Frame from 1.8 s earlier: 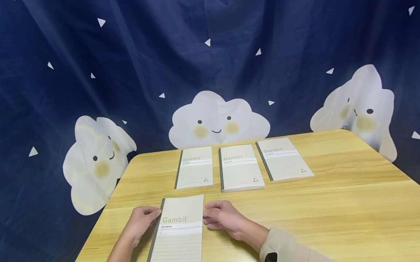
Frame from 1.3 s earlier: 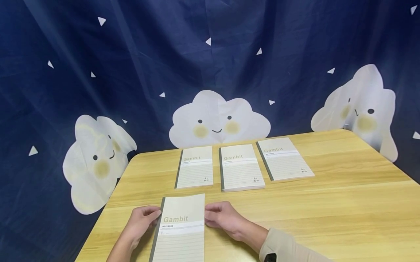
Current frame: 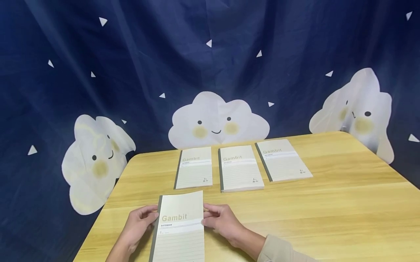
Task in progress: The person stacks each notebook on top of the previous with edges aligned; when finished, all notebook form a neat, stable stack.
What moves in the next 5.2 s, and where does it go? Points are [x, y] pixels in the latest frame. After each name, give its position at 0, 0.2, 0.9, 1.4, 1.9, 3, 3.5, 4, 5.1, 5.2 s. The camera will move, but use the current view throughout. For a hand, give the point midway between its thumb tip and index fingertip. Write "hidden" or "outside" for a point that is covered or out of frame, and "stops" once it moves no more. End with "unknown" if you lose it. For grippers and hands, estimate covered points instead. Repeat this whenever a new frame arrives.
cream Gambit notebook: [179, 229] [179, 229] [182, 227] [199, 218] [216, 208] [238, 176] [239, 169] [239, 165] stops
left hand: [156, 212] [156, 213] [158, 212] [173, 203] [189, 191] [214, 164] [216, 157] [217, 154] [217, 160] [217, 161]
right hand: [200, 215] [200, 215] [202, 215] [216, 201] [232, 190] [255, 165] [255, 158] [255, 154] stops

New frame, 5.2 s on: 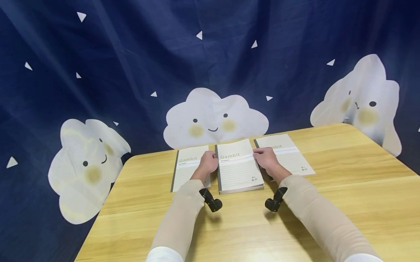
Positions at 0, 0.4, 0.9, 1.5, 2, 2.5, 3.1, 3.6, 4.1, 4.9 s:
left hand: [215, 161] [216, 162] [218, 165] [221, 166] [220, 167] [223, 161] [240, 158] [265, 164] [271, 165] [278, 167]
right hand: [254, 152] [254, 153] [254, 154] [253, 154] [252, 156] [255, 156] [268, 153] [289, 154] [305, 157] [310, 165]

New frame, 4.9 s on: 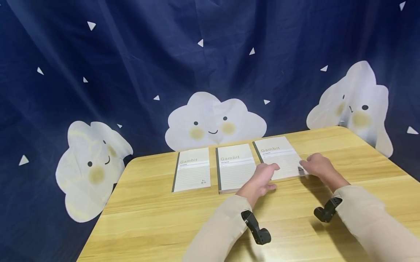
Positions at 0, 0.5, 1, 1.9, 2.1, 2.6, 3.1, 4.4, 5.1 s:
cream Gambit notebook: [280, 157] [281, 157] [281, 156] [280, 153] [279, 153] [279, 154] [280, 154] [261, 155] [239, 161]
left hand: [275, 166] [275, 166] [274, 167] [268, 168] [267, 169] [266, 167] [266, 169] [241, 173] [220, 180]
right hand: [306, 165] [307, 165] [306, 163] [304, 161] [304, 160] [303, 160] [302, 162] [285, 165] [260, 170]

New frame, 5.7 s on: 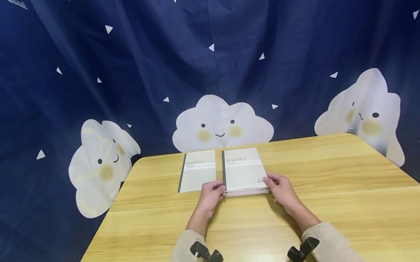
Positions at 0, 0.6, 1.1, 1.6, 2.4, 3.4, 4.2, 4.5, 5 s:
left hand: [224, 185] [224, 186] [224, 186] [223, 185] [224, 186] [189, 180] [176, 181] stops
right hand: [264, 178] [263, 181] [263, 181] [263, 182] [264, 181] [242, 176] [214, 180] [207, 177] [207, 173]

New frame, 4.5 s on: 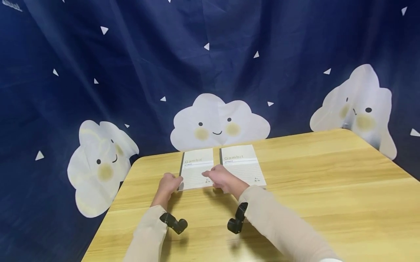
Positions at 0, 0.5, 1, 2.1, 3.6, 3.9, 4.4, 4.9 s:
cream Gambit notebook: [197, 168] [197, 169] [195, 168] [194, 168] [195, 166] [196, 165] [198, 163] [207, 160]
left hand: [176, 181] [177, 178] [177, 175] [180, 176] [175, 179] [176, 179] [179, 176] [188, 174]
right hand: [205, 175] [206, 171] [204, 170] [205, 175] [210, 170] [212, 169] [216, 168] [226, 166]

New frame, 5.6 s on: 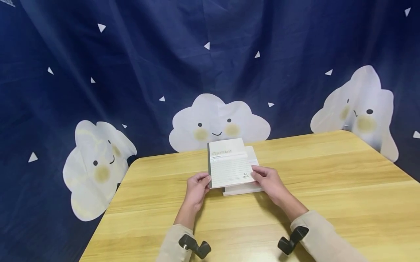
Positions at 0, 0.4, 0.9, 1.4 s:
cream Gambit notebook: [230, 162] [238, 164] [240, 167] [240, 167]
left hand: [209, 177] [217, 178] [221, 180] [221, 180]
right hand: [251, 171] [258, 172] [261, 174] [261, 175]

